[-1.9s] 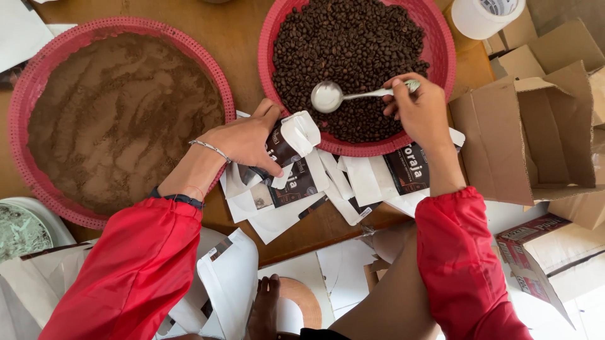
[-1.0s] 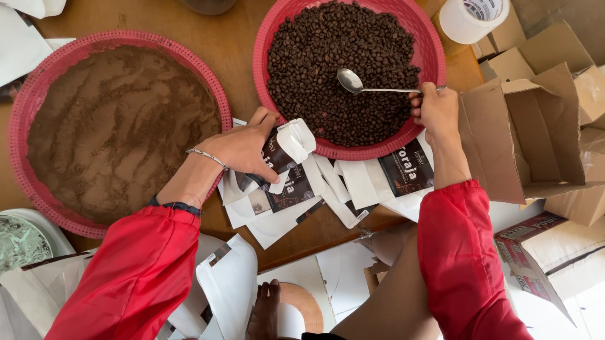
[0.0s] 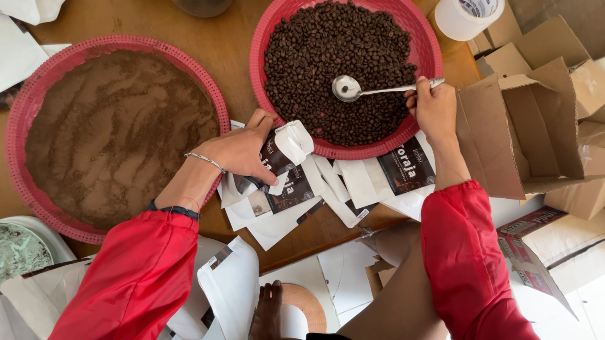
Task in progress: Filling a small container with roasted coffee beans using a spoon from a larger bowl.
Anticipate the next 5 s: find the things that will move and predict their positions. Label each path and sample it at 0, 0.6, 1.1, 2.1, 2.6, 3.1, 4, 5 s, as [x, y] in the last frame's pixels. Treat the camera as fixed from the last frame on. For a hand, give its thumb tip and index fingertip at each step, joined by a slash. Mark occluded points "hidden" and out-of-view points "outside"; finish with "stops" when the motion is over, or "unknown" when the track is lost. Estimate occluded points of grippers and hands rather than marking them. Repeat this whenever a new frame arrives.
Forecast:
long metal spoon: [372, 92] [411, 89] [415, 97] [425, 92] [409, 96] [406, 94] [394, 87] [390, 80]
right hand: [422, 77]/[406, 93] [471, 78]/[447, 101] [470, 88]/[454, 114] [480, 84]/[471, 112] [457, 85]/[442, 113] [454, 83]/[439, 114] [441, 77]/[427, 105] [446, 70]/[426, 97]

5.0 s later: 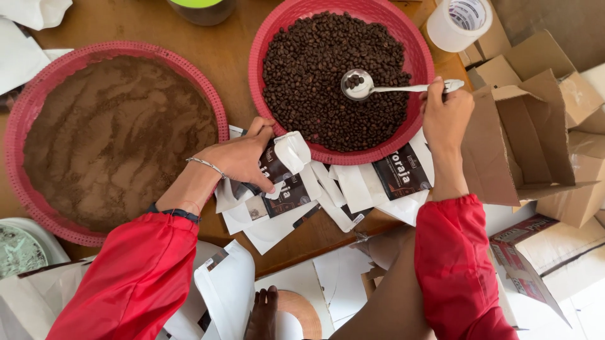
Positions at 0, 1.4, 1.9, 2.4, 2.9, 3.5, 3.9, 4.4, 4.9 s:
long metal spoon: [385, 89] [341, 108] [351, 102] [374, 74] [373, 112] [375, 110] [377, 110] [369, 116] [375, 99]
open brown and white coffee pouch: [275, 163] [279, 151] stops
left hand: [273, 192]/[269, 146] [281, 178]/[270, 131] [281, 178]/[270, 132] [279, 178]/[268, 131] [279, 180]/[269, 133] stops
right hand: [438, 80]/[420, 105] [385, 92]/[373, 107] [395, 88]/[383, 106] [421, 71]/[403, 96] [421, 97]/[410, 116] [423, 95]/[412, 113] [425, 95]/[414, 112] [417, 98]/[408, 114] [428, 82]/[413, 110]

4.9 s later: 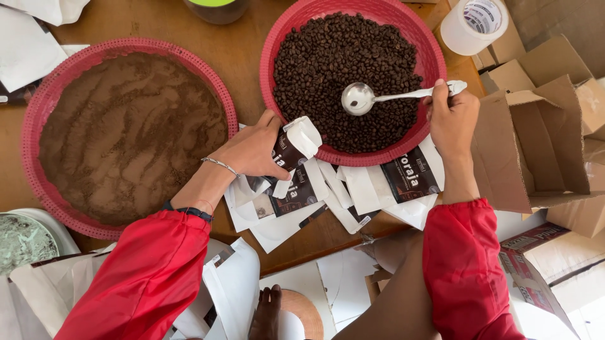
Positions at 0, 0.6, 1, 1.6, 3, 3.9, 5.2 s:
long metal spoon: [386, 97] [361, 97] [371, 122] [357, 115] [355, 107] [369, 84] [342, 99]
right hand: [441, 82]/[425, 110] [415, 90]/[398, 118] [417, 102]/[408, 123] [400, 99]/[389, 116] [402, 89]/[393, 106] [426, 82]/[404, 105] [389, 86]/[374, 102]

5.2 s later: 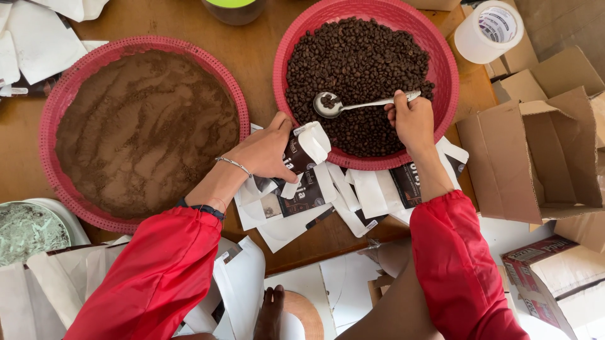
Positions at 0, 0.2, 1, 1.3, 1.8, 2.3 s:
long metal spoon: [354, 106] [355, 103] [366, 105] [367, 101] [365, 102] [360, 117]
right hand: [401, 94]/[386, 110] [402, 90]/[388, 110] [403, 94]/[395, 114] [404, 96]/[396, 110] [404, 98]/[396, 111] [397, 103]/[393, 127]

